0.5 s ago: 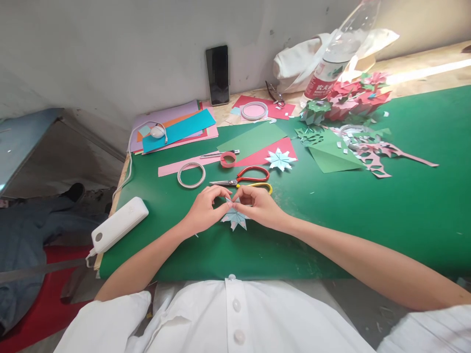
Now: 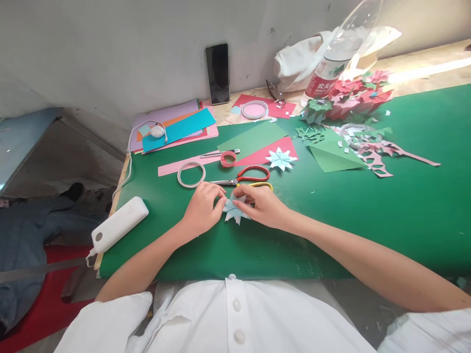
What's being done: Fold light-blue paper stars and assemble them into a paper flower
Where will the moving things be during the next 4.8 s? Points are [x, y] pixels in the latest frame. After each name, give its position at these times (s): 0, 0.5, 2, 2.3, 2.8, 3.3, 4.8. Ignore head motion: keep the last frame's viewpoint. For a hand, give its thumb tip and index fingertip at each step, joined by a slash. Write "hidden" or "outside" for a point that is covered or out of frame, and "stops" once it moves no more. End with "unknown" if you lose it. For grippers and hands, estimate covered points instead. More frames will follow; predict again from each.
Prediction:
thin white tape roll: [191, 174] [191, 174] [214, 175] [218, 174] [218, 174] [217, 173] [186, 175]
left hand: [225, 198]/[224, 205] [218, 194]/[216, 196] [217, 189]/[217, 178] [221, 191]/[222, 183] [221, 190]/[222, 187] [220, 188]/[220, 186] [222, 196]/[226, 182]
right hand: [233, 202]/[235, 202] [253, 186]/[244, 179] [241, 187]/[250, 171] [243, 185]/[252, 173] [244, 184]/[253, 176] [242, 184]/[252, 177] [248, 183]/[246, 175]

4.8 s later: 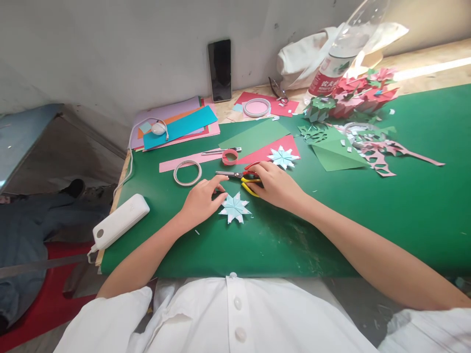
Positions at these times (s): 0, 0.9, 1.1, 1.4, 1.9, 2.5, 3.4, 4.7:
left hand: [224, 194]/[227, 181] [234, 192]/[222, 184] [235, 191]/[225, 184] [223, 183]/[225, 184] [228, 190]/[230, 191] [226, 192]/[231, 195] [231, 195]/[233, 198] [222, 186]/[224, 180]
right hand: [249, 181]/[247, 173] [234, 200]/[236, 193] [232, 202]/[236, 196] [233, 196]/[238, 191] [232, 195]/[237, 192] [231, 196]/[236, 193] [231, 196]/[236, 197] [232, 200]/[238, 202]

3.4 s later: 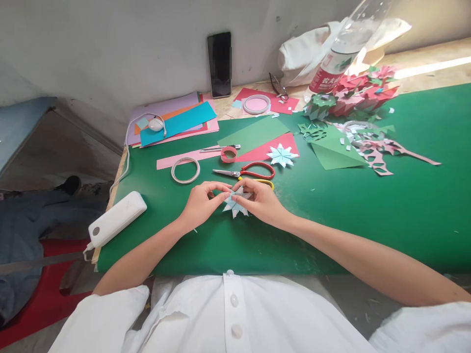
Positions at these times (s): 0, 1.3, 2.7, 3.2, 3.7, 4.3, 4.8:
light-blue paper star: [237, 202] [239, 207] [234, 203] [235, 202] [240, 216] [239, 210] [239, 209]
red and yellow handled scissors: [247, 175] [247, 175] [247, 175] [244, 175] [242, 181] [301, 131] [298, 134]
left hand: [229, 193]/[231, 196] [220, 184]/[222, 178] [227, 191]/[220, 199] [222, 192]/[221, 200] [230, 198]/[227, 207] [229, 196]/[224, 205] [229, 196]/[224, 205]
right hand: [229, 194]/[234, 195] [230, 198]/[236, 200] [234, 190]/[241, 194] [251, 180]/[248, 175] [254, 186]/[251, 179] [304, 140]/[308, 127] unknown

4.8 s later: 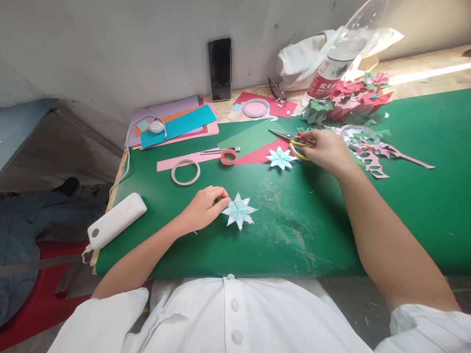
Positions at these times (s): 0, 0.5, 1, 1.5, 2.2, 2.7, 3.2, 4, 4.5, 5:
light-blue paper star: [239, 211] [238, 210] [239, 219] [233, 216] [241, 202] [228, 205] stops
left hand: [229, 197]/[224, 207] [229, 197]/[224, 206] [231, 202]/[226, 211] [230, 198]/[225, 207] [237, 200]/[229, 196] [234, 202]/[226, 196] [234, 203]/[228, 197] [232, 202]/[228, 195] [234, 205]/[232, 196] [233, 202]/[231, 197]

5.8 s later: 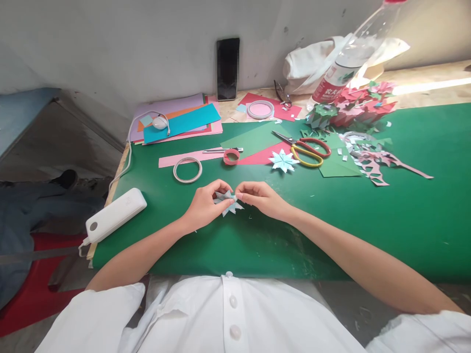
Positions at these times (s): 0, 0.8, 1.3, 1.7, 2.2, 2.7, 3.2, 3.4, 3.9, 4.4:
right hand: [235, 194]/[237, 201] [236, 196]/[239, 196] [238, 198]/[235, 201] [238, 198]/[236, 202] [240, 195]/[238, 201] [335, 144]/[334, 147] [365, 145]/[363, 144] [360, 142]/[355, 138] [242, 196]/[243, 201] [238, 197]/[243, 201]

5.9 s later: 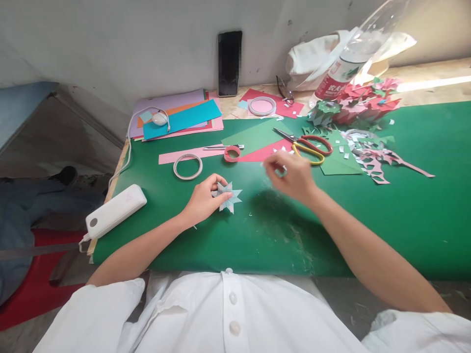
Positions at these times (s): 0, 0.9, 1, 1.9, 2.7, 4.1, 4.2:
light-blue paper star: [227, 197] [229, 199] [229, 199] [234, 205] [233, 205] [232, 200] [231, 201]
left hand: [233, 194]/[225, 189] [232, 196]/[228, 186] [233, 197]/[228, 187] [235, 203]/[235, 192] [235, 204]/[235, 193] [231, 200]/[232, 190] [230, 201]/[232, 190]
right hand: [271, 161]/[268, 167] [299, 143]/[304, 151] [260, 173]/[272, 177] [241, 197]/[246, 202] [241, 200]/[246, 203] [238, 196]/[241, 198] [239, 196]/[242, 200]

